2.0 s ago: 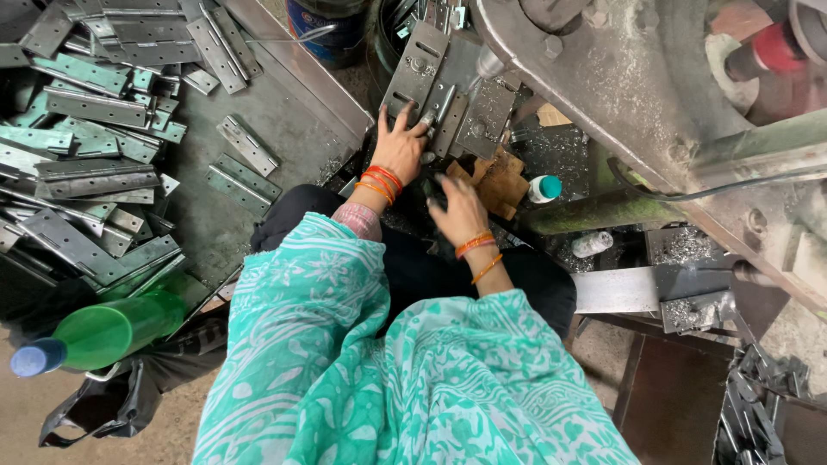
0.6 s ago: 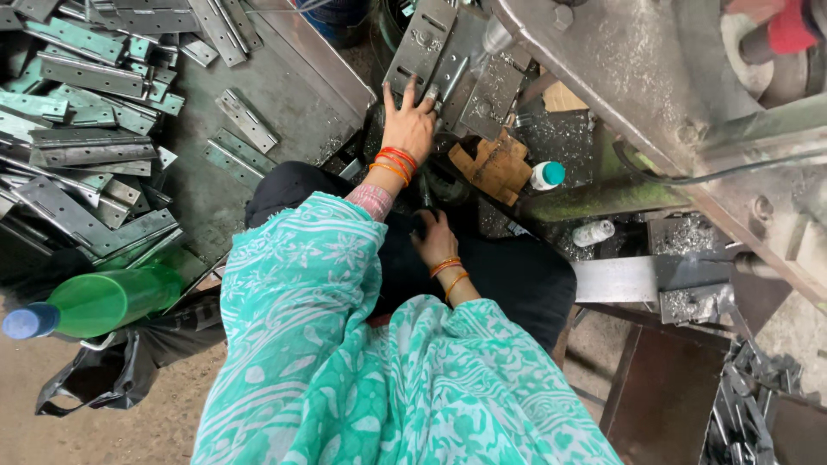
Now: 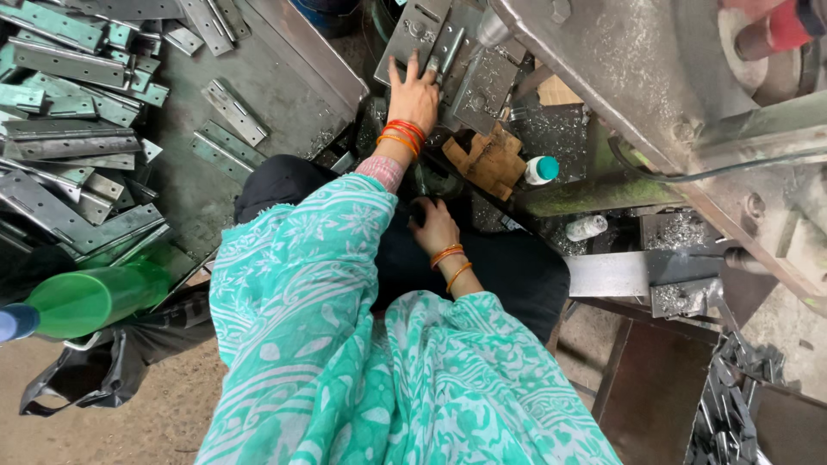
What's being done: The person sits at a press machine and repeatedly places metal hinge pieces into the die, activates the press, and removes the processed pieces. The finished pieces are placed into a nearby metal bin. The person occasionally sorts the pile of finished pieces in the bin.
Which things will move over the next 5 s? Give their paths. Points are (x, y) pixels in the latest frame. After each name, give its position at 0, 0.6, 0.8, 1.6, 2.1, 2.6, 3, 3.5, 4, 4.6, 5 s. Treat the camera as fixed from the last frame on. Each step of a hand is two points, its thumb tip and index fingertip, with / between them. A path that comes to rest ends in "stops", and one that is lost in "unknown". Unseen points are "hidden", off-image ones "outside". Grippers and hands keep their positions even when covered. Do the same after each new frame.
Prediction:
steel hinge: (451, 59) (453, 57) (449, 59) (455, 35) (463, 39) (461, 34) (461, 34) (461, 34) (461, 34) (461, 34) hidden
greenish steel hinge: (227, 151) (227, 151) (227, 151) (227, 151) (227, 151) (227, 151) (223, 159) (219, 92) (443, 87) (446, 78) (444, 80)
bent metal lever with black grip: (419, 213) (413, 225) (416, 219) (421, 202) (412, 238) (433, 214) (423, 215) (426, 211) (425, 202) (419, 209) (412, 222)
left hand: (436, 97)/(434, 91) (431, 99)/(432, 92) (433, 93)/(434, 84) (434, 87)/(433, 83) (442, 91)/(441, 78) (300, 115)/(288, 93) (233, 177)/(201, 153) (240, 115)/(211, 86) (434, 95)/(434, 68) (421, 123)/(424, 105) (427, 111)/(421, 102)
right hand: (410, 222)/(415, 201) (402, 233)/(408, 217) (409, 228)/(413, 205) (416, 216)/(424, 194) (400, 241)/(404, 226) (423, 223)/(427, 203) (413, 222)/(418, 204) (415, 218)/(419, 198) (415, 215)/(422, 189) (409, 220)/(419, 198) (405, 229)/(413, 203)

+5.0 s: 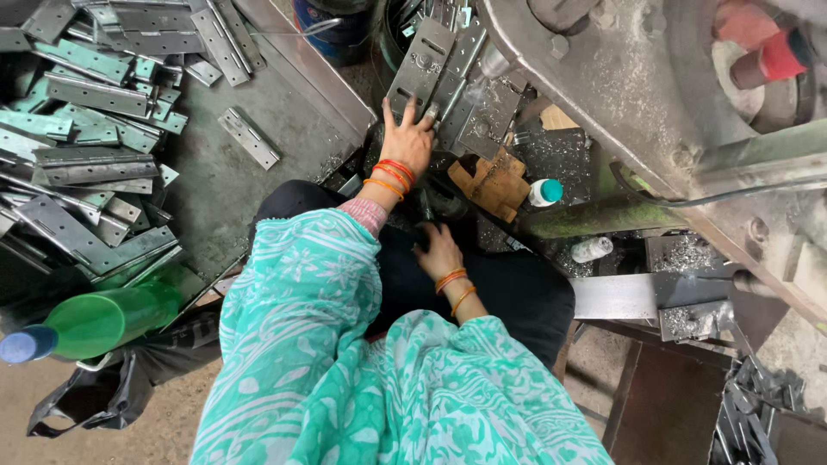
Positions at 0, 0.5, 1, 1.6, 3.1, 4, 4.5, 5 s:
greenish steel hinge: (452, 103) (454, 90) (458, 78) (461, 74) (453, 142) (450, 104) (453, 108) (447, 96)
bent metal lever with black grip: (423, 238) (418, 245) (417, 247) (421, 241) (448, 241) (438, 205) (423, 240) (423, 229)
left hand: (436, 132)/(431, 124) (437, 121)/(431, 116) (451, 108)/(450, 100) (446, 109)/(442, 106) (423, 139)/(417, 129) (432, 153)/(428, 132) (436, 138)/(434, 125) (432, 128)/(431, 123)
right hand: (415, 244)/(423, 220) (405, 255)/(411, 237) (411, 251)/(414, 233) (415, 249)/(419, 230) (471, 180)/(484, 164) (432, 214)/(445, 183) (417, 246)/(427, 218) (416, 239)/(423, 217)

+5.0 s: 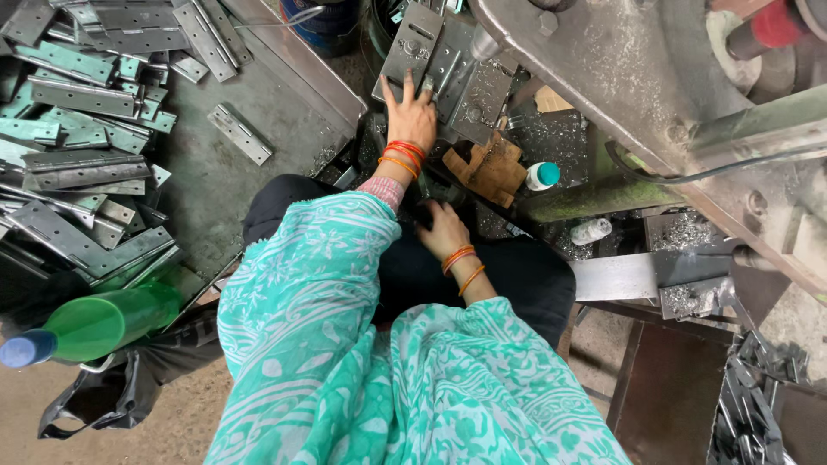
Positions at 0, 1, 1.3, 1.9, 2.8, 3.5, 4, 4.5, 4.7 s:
greenish steel hinge: (448, 78) (451, 60) (453, 60) (457, 47) (454, 40) (477, 67) stops
steel hinge: (239, 134) (239, 134) (239, 134) (239, 134) (239, 134) (227, 144) (209, 163) (216, 155) (215, 154)
bent metal lever with black grip: (425, 216) (421, 222) (429, 206) (420, 221) (419, 234) (437, 220) stops
left hand: (431, 112)/(430, 108) (438, 100)/(436, 96) (438, 99)/(438, 94) (437, 100)/(436, 92) (424, 95)/(424, 81) (271, 160)/(242, 147) (217, 186)/(215, 172) (224, 176)/(222, 168) (226, 169)/(219, 161)
right hand: (419, 226)/(425, 204) (415, 228)/(431, 195) (421, 218)/(433, 187) (413, 229)/(420, 205) (411, 239)/(420, 215) (424, 229)/(431, 207) stops

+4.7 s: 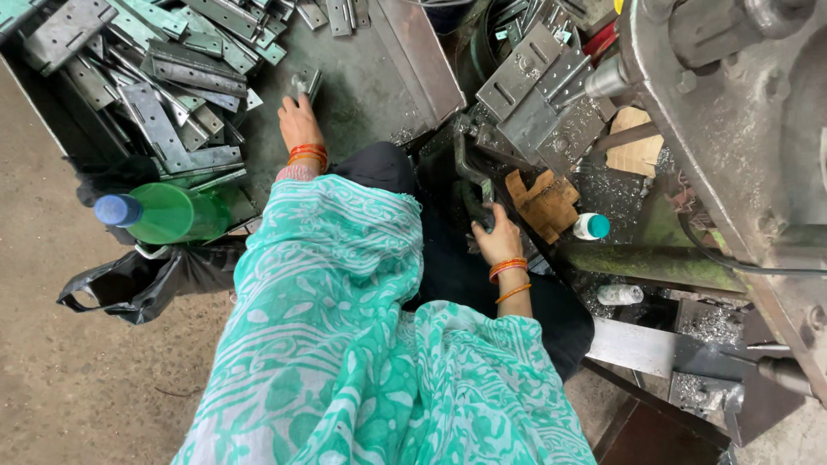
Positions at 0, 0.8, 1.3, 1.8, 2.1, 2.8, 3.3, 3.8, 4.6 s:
steel hinge: (306, 88) (520, 142) (551, 179) (552, 166) (582, 154) (594, 135) (594, 138) (600, 134) (609, 108)
bent metal lever with black grip: (485, 220) (500, 240) (498, 246) (490, 247) (494, 243) (496, 252) (506, 235) (507, 243) (510, 227)
left hand: (306, 106)/(303, 96) (512, 174)/(518, 145) (524, 192)/(523, 185) (501, 192)/(518, 179) (526, 173)/(529, 173) (530, 168)/(551, 158) (520, 169)/(539, 168) (535, 153)/(536, 146) (554, 138)/(552, 133)
right hand: (475, 224)/(487, 205) (490, 246)/(507, 226) (482, 249)/(507, 217) (482, 257)/(500, 235) (478, 257)/(501, 235) (481, 256)/(499, 235) (488, 246)/(508, 227) (486, 251)/(507, 232) (493, 241)/(512, 220)

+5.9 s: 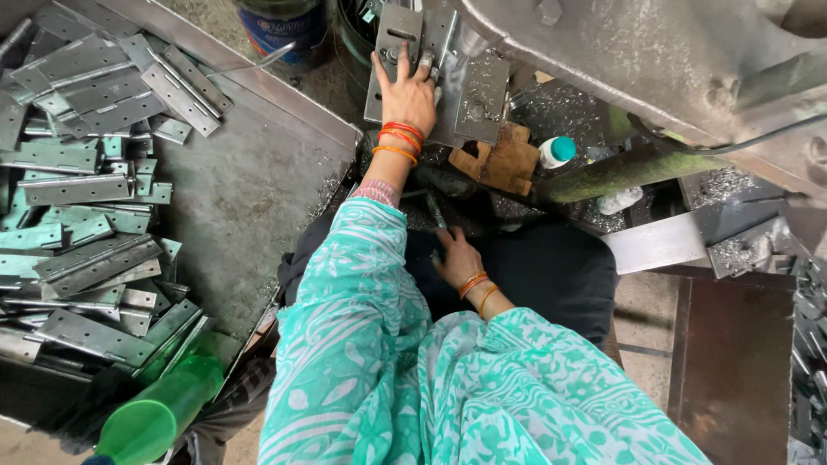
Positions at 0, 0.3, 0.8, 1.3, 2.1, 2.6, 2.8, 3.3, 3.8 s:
steel hinge: (446, 44) (440, 75) (439, 110) (453, 122) (441, 92) (439, 89) (435, 88) (437, 85) (436, 69)
bent metal lever with black grip: (441, 244) (445, 223) (447, 217) (472, 237) (457, 210) (449, 227) (450, 216) (449, 229) (443, 243)
left hand: (436, 86)/(431, 77) (428, 113)/(417, 113) (428, 142)/(418, 139) (429, 117)/(427, 101) (422, 140)/(424, 127) (422, 136)/(422, 123) (422, 136)/(420, 123) (424, 128)/(418, 120) (429, 118)/(421, 111)
right hand: (435, 254)/(438, 227) (441, 240)/(445, 210) (441, 231)/(448, 203) (482, 147)/(495, 124) (450, 230)/(453, 193) (443, 239)/(444, 211) (445, 231)/(447, 203) (443, 241)/(445, 209) (438, 256)/(441, 230)

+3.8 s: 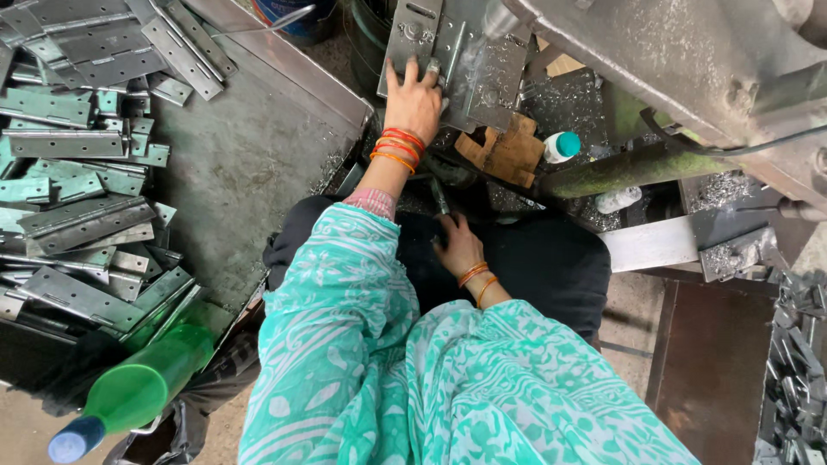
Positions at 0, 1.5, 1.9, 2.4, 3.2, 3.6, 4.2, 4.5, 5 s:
steel hinge: (456, 57) (454, 45) (455, 48) (448, 48) (457, 39) (460, 37) (437, 70) stops
bent metal lever with black grip: (442, 235) (447, 217) (446, 236) (444, 218) (453, 212) (440, 244) (447, 213) (460, 247) hidden
thin metal rod tool: (278, 25) (278, 25) (278, 25) (278, 25) (278, 25) (278, 25) (278, 25) (278, 25) (295, 72)
left hand: (444, 106)/(436, 98) (436, 102)/(437, 89) (434, 105)/(436, 96) (438, 98)/(435, 91) (445, 99)/(439, 85) (446, 89)/(437, 83) (370, 147)/(357, 114) (133, 314)/(46, 295) (42, 386)/outside
right hand: (436, 247)/(442, 221) (440, 226)/(444, 200) (440, 235)/(443, 216) (441, 232)/(444, 203) (445, 225)/(450, 197) (435, 246)/(437, 226) (442, 220)/(446, 191) (393, 188)/(387, 149) (300, 79)/(285, 55)

